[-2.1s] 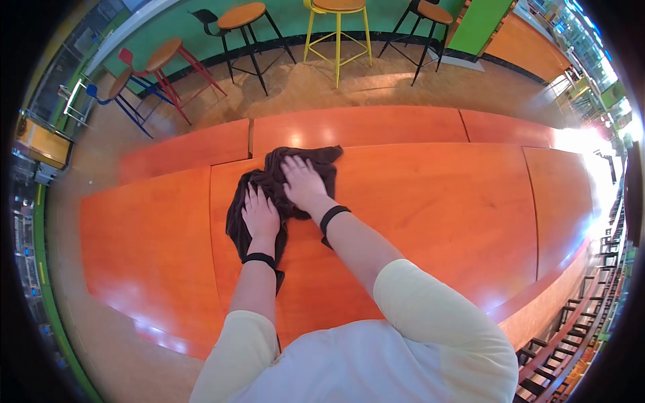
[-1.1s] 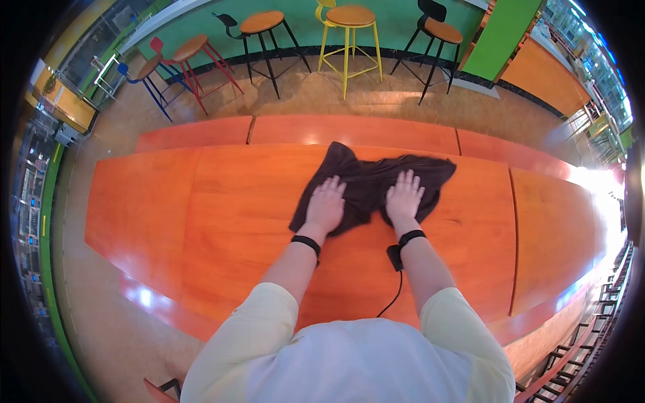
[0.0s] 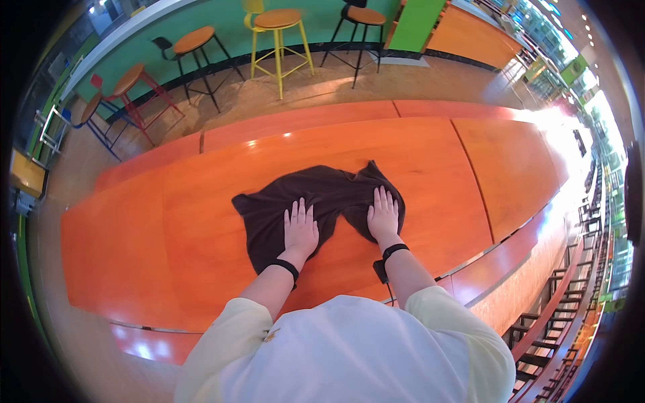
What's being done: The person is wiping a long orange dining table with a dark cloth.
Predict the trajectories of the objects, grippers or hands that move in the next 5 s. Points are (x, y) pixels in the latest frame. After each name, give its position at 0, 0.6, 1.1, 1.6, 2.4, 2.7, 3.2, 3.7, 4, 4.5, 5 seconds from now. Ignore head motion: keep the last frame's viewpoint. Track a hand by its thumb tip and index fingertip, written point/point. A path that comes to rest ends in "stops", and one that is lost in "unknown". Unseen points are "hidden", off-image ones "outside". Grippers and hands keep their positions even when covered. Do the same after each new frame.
dark brown cloth: (317, 205) (334, 186) (334, 267) (265, 259) (348, 263) (374, 240) (361, 188) (335, 142) (339, 142) (405, 185) (403, 230)
left hand: (313, 220)/(308, 201) (324, 205)/(316, 187) (314, 296)/(311, 280) (251, 283)/(242, 270) (364, 278)/(360, 260) (382, 247)/(377, 230) (347, 191)/(337, 177) unknown
right hand: (369, 203)/(376, 185) (369, 172)/(374, 154) (375, 284)/(361, 273) (291, 250)/(283, 228) (381, 280)/(375, 262) (396, 255)/(390, 237) (369, 189)/(366, 168) (342, 141)/(345, 123) (355, 130)/(354, 115) (420, 191)/(418, 176) (417, 256)/(416, 239)

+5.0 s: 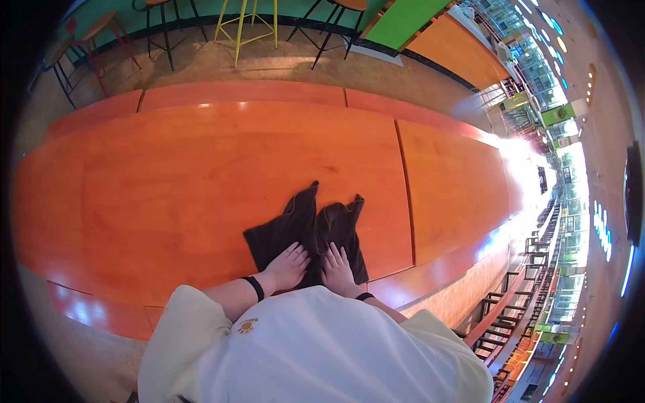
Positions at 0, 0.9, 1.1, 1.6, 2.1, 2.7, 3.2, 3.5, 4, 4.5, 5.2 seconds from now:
dark brown cloth: (308, 237) (357, 235) (356, 226) (325, 160) (307, 126) (348, 145) (357, 221) (360, 227) (365, 231) (363, 222) (361, 232)
left hand: (304, 270)/(307, 254) (361, 256)/(361, 241) (341, 239)/(338, 223) (310, 158)/(305, 142) (297, 118)/(292, 104) (350, 160)/(349, 143) (349, 255)/(354, 235) (354, 261)/(360, 243) (370, 256)/(372, 237) (378, 249)/(373, 234) (349, 261)/(346, 243)
right hand: (320, 267)/(321, 249) (377, 236)/(381, 219) (369, 224)/(374, 205) (334, 157)/(337, 142) (310, 114)/(311, 98) (370, 147)/(371, 130) (374, 262)/(374, 243) (377, 258)/(380, 239) (387, 254)/(388, 236) (390, 241)/(388, 225) (373, 254)/(366, 238)

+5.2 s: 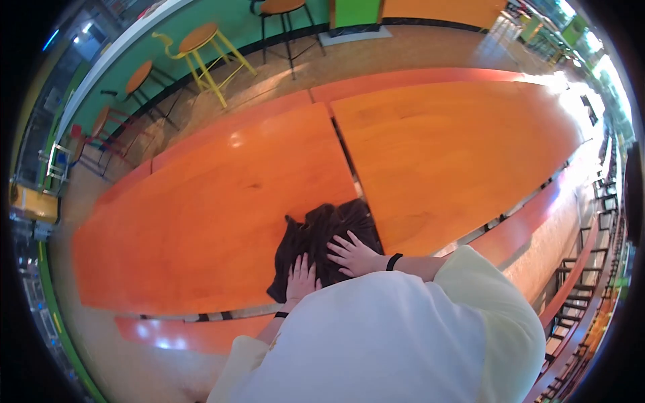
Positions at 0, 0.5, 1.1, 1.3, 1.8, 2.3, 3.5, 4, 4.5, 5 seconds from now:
dark brown cloth: (324, 245) (377, 237) (435, 212) (414, 221) (380, 179) (362, 129) (397, 145) (428, 148) (433, 188) (435, 226)
left hand: (318, 278)/(312, 259) (394, 257)/(395, 243) (430, 233)/(425, 216) (417, 241)/(403, 226) (382, 186)/(370, 173) (359, 141)/(346, 132) (397, 165)/(386, 153) (433, 157)/(424, 142) (426, 206)/(418, 192) (438, 244)/(427, 231)
right hand: (339, 268)/(328, 252) (414, 243)/(411, 222) (457, 206)/(459, 188) (436, 227)/(430, 209) (391, 181)/(384, 165) (367, 136)/(363, 121) (413, 159)/(404, 144) (439, 137)/(433, 122) (444, 190)/(440, 171) (457, 233)/(450, 217)

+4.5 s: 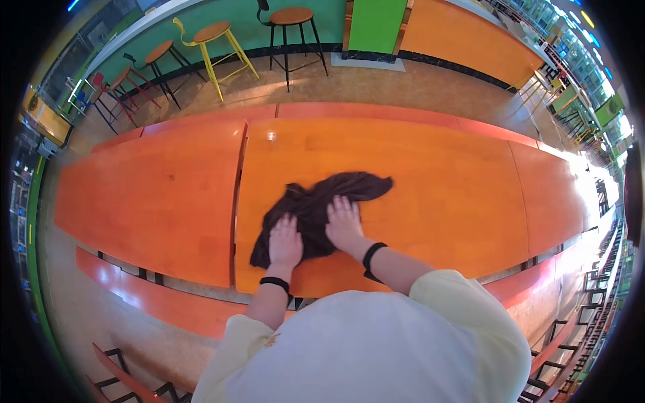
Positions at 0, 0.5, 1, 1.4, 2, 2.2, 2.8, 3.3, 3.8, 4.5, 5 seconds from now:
dark brown cloth: (313, 217) (299, 256) (384, 252) (388, 207) (373, 147) (371, 144) (413, 156) (364, 174) (414, 200) (435, 243) (450, 251)
left hand: (298, 232)/(293, 214) (301, 276)/(291, 258) (389, 265)/(390, 247) (391, 212)/(387, 195) (376, 151)/(366, 138) (374, 142)/(364, 129) (418, 170)/(417, 154) (362, 183)/(355, 164) (410, 221)/(412, 205) (444, 258)/(442, 244) (452, 276)/(446, 263)
right hand: (328, 224)/(331, 202) (324, 275)/(318, 254) (408, 268)/(411, 247) (402, 221)/(401, 200) (384, 147)/(386, 131) (383, 139)/(386, 123) (422, 162)/(426, 147) (378, 197)/(377, 177) (419, 218)/(425, 198) (452, 254)/(452, 235) (468, 272)/(465, 254)

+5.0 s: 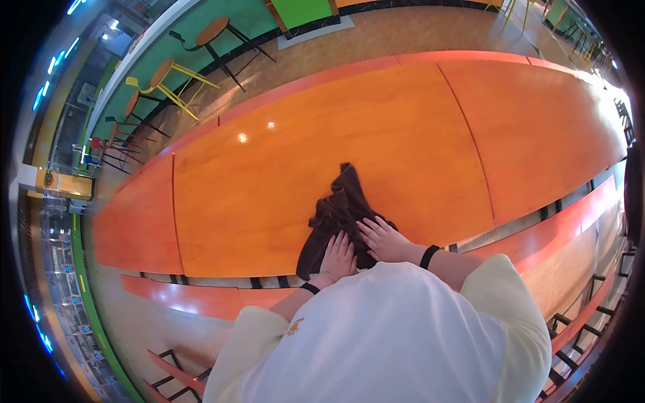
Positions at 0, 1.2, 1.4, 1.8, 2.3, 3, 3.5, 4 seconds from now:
dark brown cloth: (343, 227) (301, 114) (305, 110) (392, 98) (352, 118) (376, 144) (373, 103) (404, 183)
left hand: (355, 255)/(349, 239) (301, 106)/(290, 93) (307, 99)/(295, 88) (394, 104)/(391, 92) (361, 142)/(355, 127) (383, 159)/(380, 143) (380, 108)/(371, 95) (409, 233)/(406, 218)

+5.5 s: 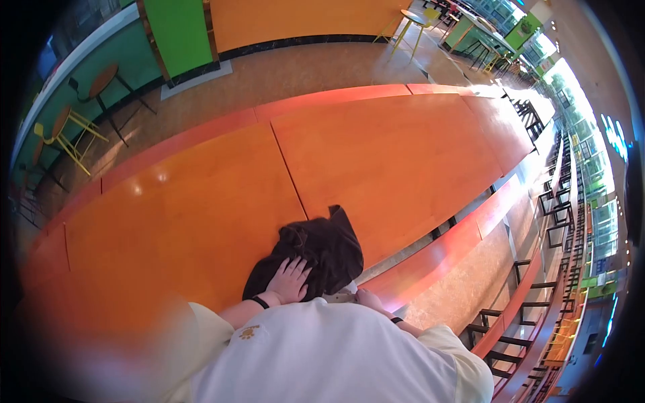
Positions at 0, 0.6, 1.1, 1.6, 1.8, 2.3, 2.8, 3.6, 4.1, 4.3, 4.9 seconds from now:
dark brown cloth: (309, 257) (307, 259) (303, 221) (265, 157) (259, 156) (227, 182) (324, 169) (282, 267) (382, 229) (385, 228) (349, 217)
left hand: (306, 284)/(309, 264) (308, 282)/(309, 263) (306, 230)/(299, 213) (263, 158)/(258, 145) (256, 154)/(251, 141) (225, 192)/(216, 180) (327, 180)/(323, 162) (296, 281)/(280, 264) (387, 241)/(383, 224) (389, 240)/(388, 223) (354, 239)/(346, 224)
right hand: (355, 294)/(357, 292) (357, 287)/(352, 273) (309, 220)/(298, 202) (266, 152)/(258, 136) (257, 144)/(250, 128) (232, 183)/(223, 168) (335, 167)/(332, 148) (307, 280)/(289, 266) (402, 238)/(394, 220) (403, 237)/(394, 221) (361, 223)/(347, 207)

